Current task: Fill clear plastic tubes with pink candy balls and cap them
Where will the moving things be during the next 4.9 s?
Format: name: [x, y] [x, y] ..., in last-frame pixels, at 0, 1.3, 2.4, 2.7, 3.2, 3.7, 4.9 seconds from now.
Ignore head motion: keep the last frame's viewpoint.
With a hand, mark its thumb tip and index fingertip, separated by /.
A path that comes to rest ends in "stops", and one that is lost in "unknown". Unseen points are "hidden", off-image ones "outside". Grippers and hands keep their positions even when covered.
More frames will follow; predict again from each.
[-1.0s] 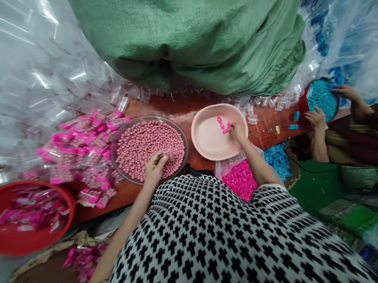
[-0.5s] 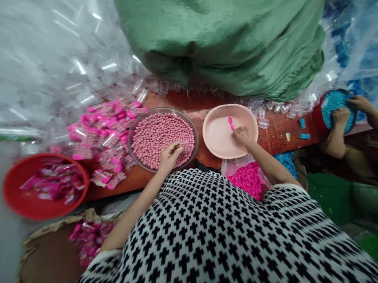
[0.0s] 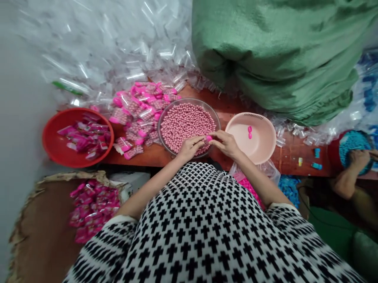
small bunch of clear tubes: [201, 141] [196, 134] [111, 90] [109, 99] hidden hidden hidden
small bunch of clear tubes: hidden hidden [194, 79] [200, 83] [185, 132] [189, 131] [210, 133]
few pink caps: [209, 139] [208, 131] [109, 87] hidden hidden hidden hidden
few pink caps: [250, 132] [250, 132] [250, 132] [250, 132] [250, 132] [250, 132] [243, 128]
left hand: [204, 142]/[207, 138] [199, 135]/[202, 131] [124, 98]/[120, 93] [147, 107]/[143, 100] [168, 132]/[169, 126] [188, 133]/[189, 128] [212, 134]/[212, 133]
right hand: [209, 142]/[208, 135] [211, 128]/[205, 128] [193, 82]/[200, 79] [198, 88]/[200, 83] [186, 134]/[185, 135] [191, 135]/[189, 126] [237, 129]/[240, 126]

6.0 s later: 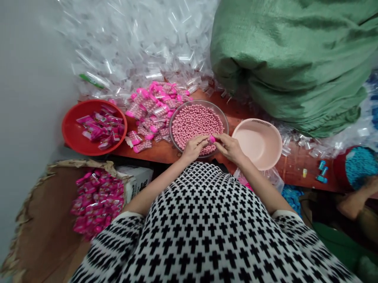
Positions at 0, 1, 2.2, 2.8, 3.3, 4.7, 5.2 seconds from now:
small bunch of clear tubes: [205, 141] [199, 135] [133, 129] [136, 106] [136, 112] [133, 97] hidden
few pink caps: [212, 140] [206, 132] hidden [139, 103] [138, 108] [126, 91] hidden
left hand: [207, 141]/[211, 138] [200, 135]/[204, 131] [133, 129]/[131, 122] [143, 111]/[147, 107] [135, 110]/[142, 108] [139, 100]/[144, 98] [196, 142]/[200, 136]
right hand: [214, 143]/[210, 138] [209, 134]/[207, 128] [145, 105]/[151, 94] [129, 96]/[139, 98] [140, 100]/[140, 109] [181, 122]/[186, 123] [242, 157]/[241, 156]

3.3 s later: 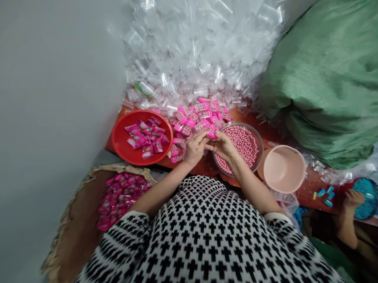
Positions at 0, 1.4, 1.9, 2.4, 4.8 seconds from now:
pale pink plastic basin: [284, 169] [284, 169] [283, 166] [292, 245] hidden
small bunch of clear tubes: [206, 137] [192, 116] hidden hidden hidden
few pink caps: [211, 135] [189, 112] hidden hidden hidden
left hand: [208, 137]/[211, 133] [197, 120]/[198, 116] [246, 166]/[247, 159] [261, 213]/[262, 211] [263, 197]/[260, 188]
right hand: [214, 128]/[210, 135] [242, 150]/[240, 148] [269, 177]/[267, 175] [274, 264]/[287, 276] unknown

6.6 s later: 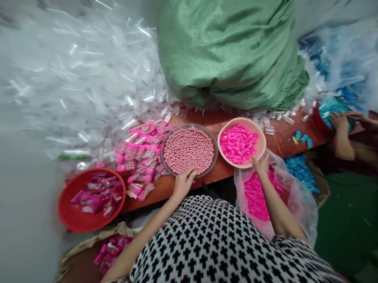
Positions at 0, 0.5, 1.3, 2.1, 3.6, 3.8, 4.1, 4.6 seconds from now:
handful of pink caps: hidden [237, 140] [205, 132] [192, 143] stops
bunch of clear tubes: hidden hidden hidden hidden [138, 100] [134, 95] [128, 89] [130, 95]
left hand: [197, 171]/[199, 168] [238, 137]/[233, 136] [201, 136]/[202, 135] [147, 111]/[150, 110] [146, 100]/[134, 97] [141, 93]/[129, 93] [138, 90]/[120, 83] [142, 99]/[126, 85]
right hand: [251, 156]/[259, 153] [240, 141]/[243, 138] [209, 139]/[208, 132] [158, 111]/[156, 106] [146, 81]/[145, 71] [144, 80]/[144, 75] [140, 90]/[141, 86] [123, 86]/[134, 89]

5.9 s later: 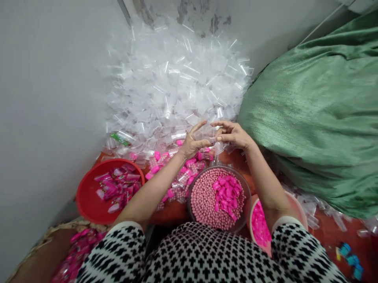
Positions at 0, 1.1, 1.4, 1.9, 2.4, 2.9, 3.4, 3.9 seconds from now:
bunch of clear tubes: [208, 135] [222, 221] [224, 223] [212, 208] [212, 207] [210, 208] [214, 209] [220, 216]
left hand: [211, 142]/[207, 121] [213, 205]/[221, 185] [223, 245]/[224, 204] [217, 196]/[214, 184] [219, 196]/[221, 192] [203, 206]/[207, 203] [214, 212]/[213, 205] [224, 222]/[221, 212]
right hand: [216, 139]/[211, 128] [219, 240]/[221, 200] [219, 247]/[231, 199] [216, 225]/[223, 207] [207, 204]/[209, 191] [214, 212]/[222, 191] [214, 212]/[214, 207] [222, 217]/[221, 212]

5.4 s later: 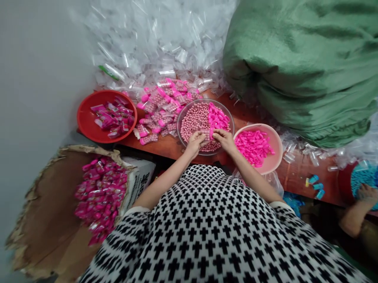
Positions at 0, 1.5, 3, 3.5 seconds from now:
bunch of clear tubes: [207, 136] [205, 139] [159, 100] [165, 104]
left hand: [207, 135]/[204, 134] [210, 139]/[212, 137] [162, 95]/[161, 96] [170, 109]/[167, 101]
right hand: [212, 135]/[211, 132] [211, 141]/[207, 127] [196, 131]/[197, 129] [196, 132]/[195, 128]

